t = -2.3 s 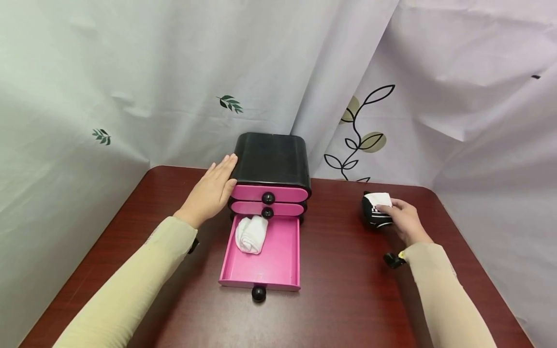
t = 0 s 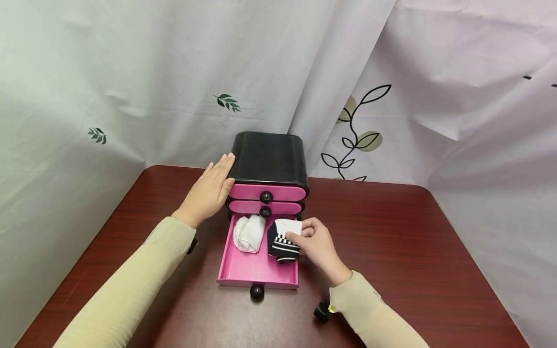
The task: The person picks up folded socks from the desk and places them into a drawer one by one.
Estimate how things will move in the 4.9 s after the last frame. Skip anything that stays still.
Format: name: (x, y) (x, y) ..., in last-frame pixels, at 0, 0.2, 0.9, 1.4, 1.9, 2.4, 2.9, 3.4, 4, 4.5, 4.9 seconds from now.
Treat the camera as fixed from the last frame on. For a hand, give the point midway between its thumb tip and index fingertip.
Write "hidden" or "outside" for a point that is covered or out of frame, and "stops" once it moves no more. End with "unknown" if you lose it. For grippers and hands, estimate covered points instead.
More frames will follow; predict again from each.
pink drawer with black knob: (260, 253) (260, 253) (260, 253) (260, 253) (260, 253) (260, 253) (260, 253) (260, 251) (263, 242) (265, 238) (263, 235)
right hand: (289, 235) (285, 235) (280, 234) (286, 235) (283, 252) (259, 292) (258, 310) (254, 304) (262, 283) (264, 273) (263, 267)

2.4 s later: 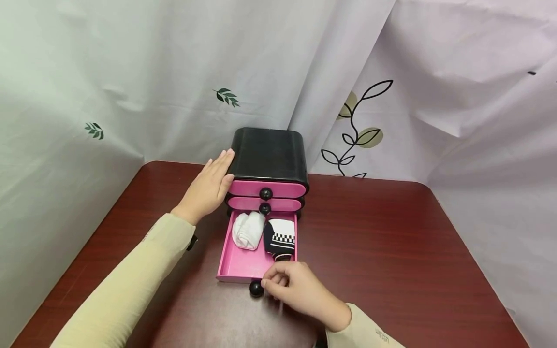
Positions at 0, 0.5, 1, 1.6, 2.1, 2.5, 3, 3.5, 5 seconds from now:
pink drawer with black knob: (259, 249) (259, 249) (259, 248) (263, 239) (264, 236) (263, 232) (262, 232) (262, 232) (263, 216)
right hand: (258, 290) (258, 308) (254, 302) (261, 281) (264, 271) (263, 265) (261, 263) (261, 264) (262, 226)

